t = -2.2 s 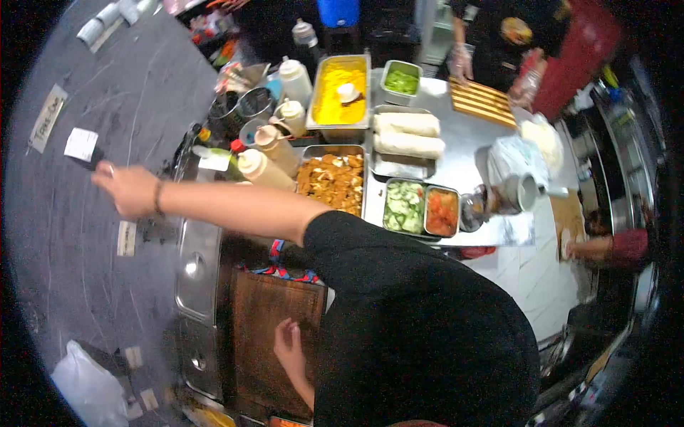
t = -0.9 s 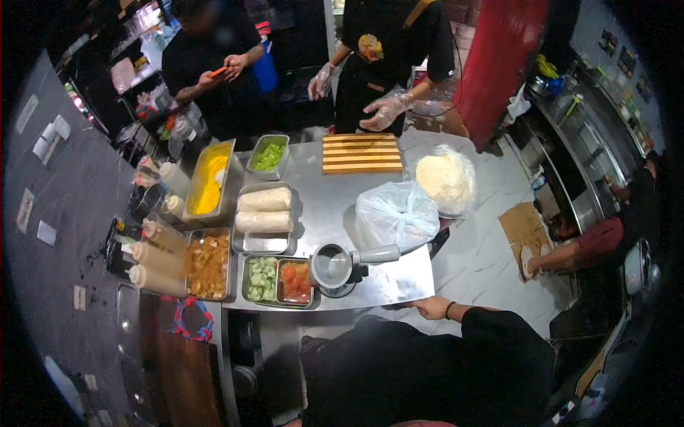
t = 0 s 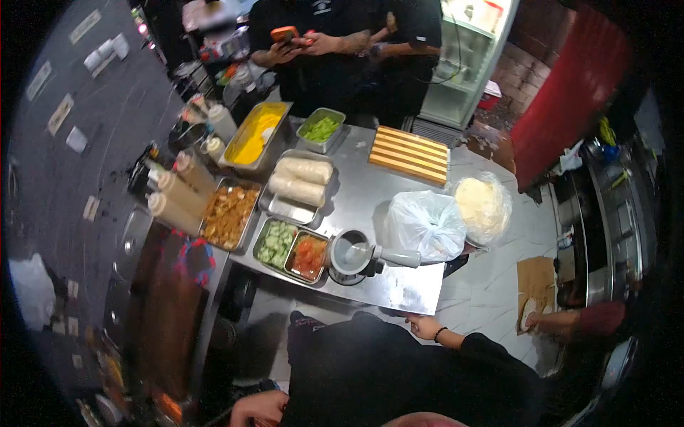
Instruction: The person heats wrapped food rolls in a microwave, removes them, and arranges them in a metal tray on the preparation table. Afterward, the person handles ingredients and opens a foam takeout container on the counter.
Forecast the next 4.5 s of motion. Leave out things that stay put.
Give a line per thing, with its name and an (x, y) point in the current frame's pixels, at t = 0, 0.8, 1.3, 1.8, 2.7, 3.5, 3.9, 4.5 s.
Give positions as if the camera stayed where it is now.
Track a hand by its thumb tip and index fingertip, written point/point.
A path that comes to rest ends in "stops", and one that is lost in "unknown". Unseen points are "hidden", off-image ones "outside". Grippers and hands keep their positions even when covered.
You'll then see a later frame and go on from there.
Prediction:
left hand: (286, 413)/(284, 415) (253, 391)/(256, 389) (269, 352)/(274, 352) (268, 357)/(270, 356) (258, 286)/(264, 285) (272, 193)/(267, 181) (280, 191)/(275, 175) (277, 194)/(272, 176)
right hand: (412, 325)/(407, 319) (402, 335)/(400, 328) (362, 366)/(366, 359) (351, 385)/(358, 379) (285, 293)/(284, 286) (303, 205)/(322, 190) (308, 199)/(329, 187) (304, 201)/(324, 188)

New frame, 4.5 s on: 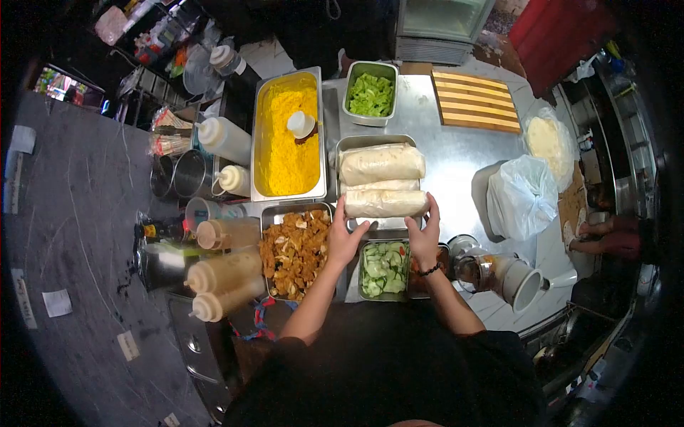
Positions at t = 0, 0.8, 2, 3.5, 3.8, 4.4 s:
wrapped food roll: (386, 203) (382, 214) (380, 215) (378, 217) (377, 217) (383, 215)
left hand: (368, 219)/(343, 192) (359, 227)/(340, 204) (365, 223)/(340, 206) (364, 226)/(343, 208) (363, 227)/(343, 209) (366, 216)/(344, 192)
right hand: (409, 217)/(428, 191) (408, 223)/(421, 200) (406, 227)/(422, 200) (404, 231)/(417, 203) (405, 233)/(416, 205) (416, 207)/(429, 184)

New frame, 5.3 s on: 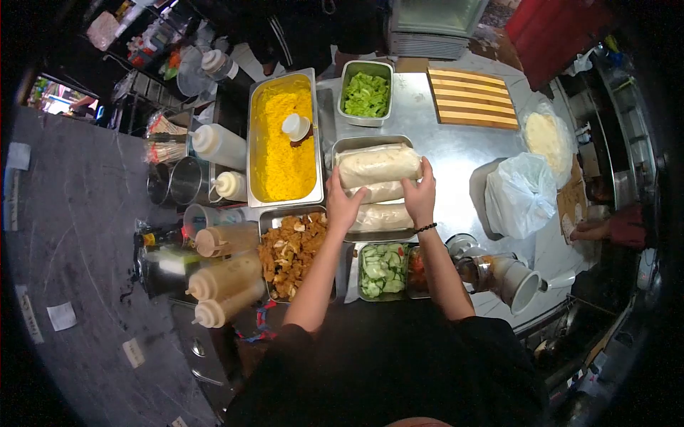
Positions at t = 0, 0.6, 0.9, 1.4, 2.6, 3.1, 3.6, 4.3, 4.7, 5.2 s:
rectangular metal tray: (374, 190) (374, 190) (374, 190) (374, 190) (377, 189) (380, 191) (385, 190) (387, 168) (383, 163) (388, 171)
left hand: (364, 187)/(335, 165) (363, 184)/(337, 161) (363, 184)/(340, 160) (350, 184)/(338, 158) (356, 203)/(328, 181) (355, 194)/(334, 186) (363, 195)/(341, 187) (358, 197)/(330, 171) (357, 193)/(328, 166) (370, 201)/(334, 174)
right hand: (405, 176)/(423, 157) (407, 173)/(419, 156) (407, 174)/(417, 157) (413, 172)/(422, 155) (416, 192)/(421, 190) (423, 185)/(425, 188) (433, 187)/(434, 190) (445, 183)/(453, 172) (438, 180)/(447, 164) (438, 182)/(443, 170)

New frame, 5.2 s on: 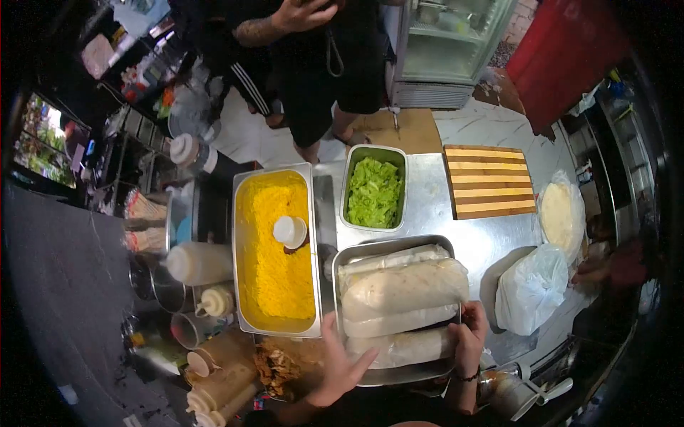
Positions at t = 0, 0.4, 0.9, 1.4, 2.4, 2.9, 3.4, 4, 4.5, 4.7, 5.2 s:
rectangular metal tray: (398, 311) (390, 305) (374, 307) stops
left hand: (376, 345)/(335, 311) (375, 318)/(335, 295) (371, 394)/(364, 380) (402, 410)/(395, 404) (535, 350)/(530, 346) (514, 361)/(511, 358) (500, 426)/(495, 426) outside unknown
right hand: (453, 323)/(460, 308) (435, 306)/(437, 300) (404, 412)/(407, 401) (476, 401)/(476, 395) (514, 408)/(513, 407) (561, 364)/(558, 363) (583, 302)/(581, 299) outside outside (392, 409)/(390, 404) (417, 340)/(428, 323)

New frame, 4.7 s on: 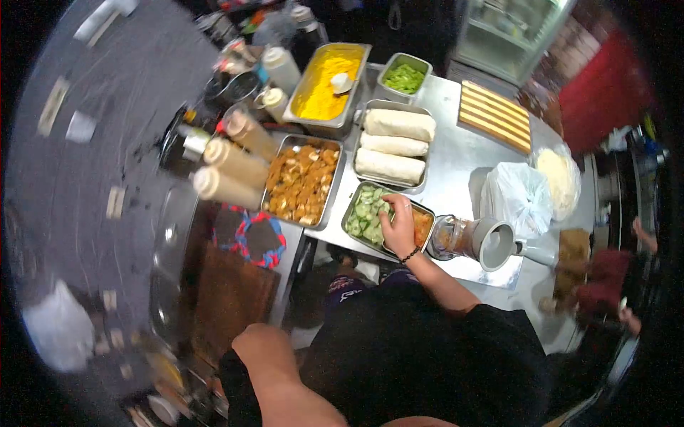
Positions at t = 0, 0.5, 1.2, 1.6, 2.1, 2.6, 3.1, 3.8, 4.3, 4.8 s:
left hand: outside (358, 164)/(358, 156) (366, 166)/(373, 142) (367, 165)/(374, 142) (366, 164)/(369, 142) (359, 165)/(358, 138) (359, 164)/(359, 135) (358, 164)/(360, 139) (362, 159)/(363, 135) (368, 167)/(376, 144)
right hand: (385, 209)/(386, 198) (420, 175)/(431, 163) (415, 178)/(421, 153) (414, 179)/(421, 155) (415, 177)/(424, 152) (425, 175)/(432, 159) (426, 175)/(432, 158) (424, 179)/(432, 160) (422, 176)/(429, 154) (418, 169)/(418, 154)

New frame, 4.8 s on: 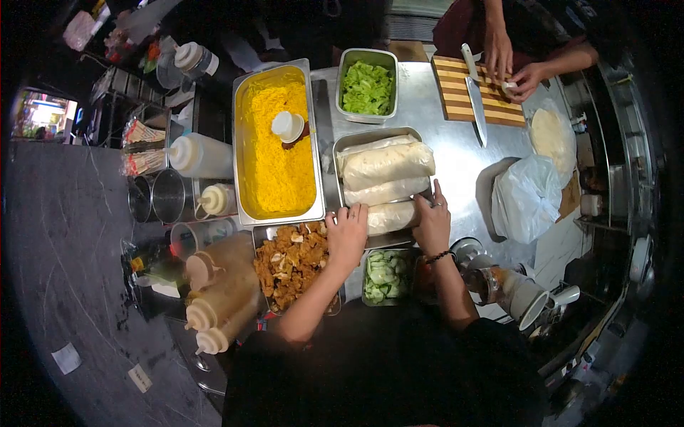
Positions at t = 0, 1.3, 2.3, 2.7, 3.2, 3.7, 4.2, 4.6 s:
wrapped food roll: (387, 218) (375, 187) (377, 179) (385, 177) (396, 215) (410, 207) (415, 153) (437, 155)
left hand: (362, 232)/(364, 204) (339, 206)/(322, 167) (340, 162)/(345, 131) (346, 201)/(331, 138) (369, 237)/(348, 214) (370, 230)/(347, 201) (349, 119)/(378, 130) (358, 156)/(357, 133)
right hand: (422, 215)/(418, 196) (425, 197)/(419, 169) (403, 225)/(393, 200) (428, 202)/(403, 190) (436, 204)/(437, 194) (465, 193)/(459, 176) (410, 191)/(472, 161) (504, 186)/(506, 153)

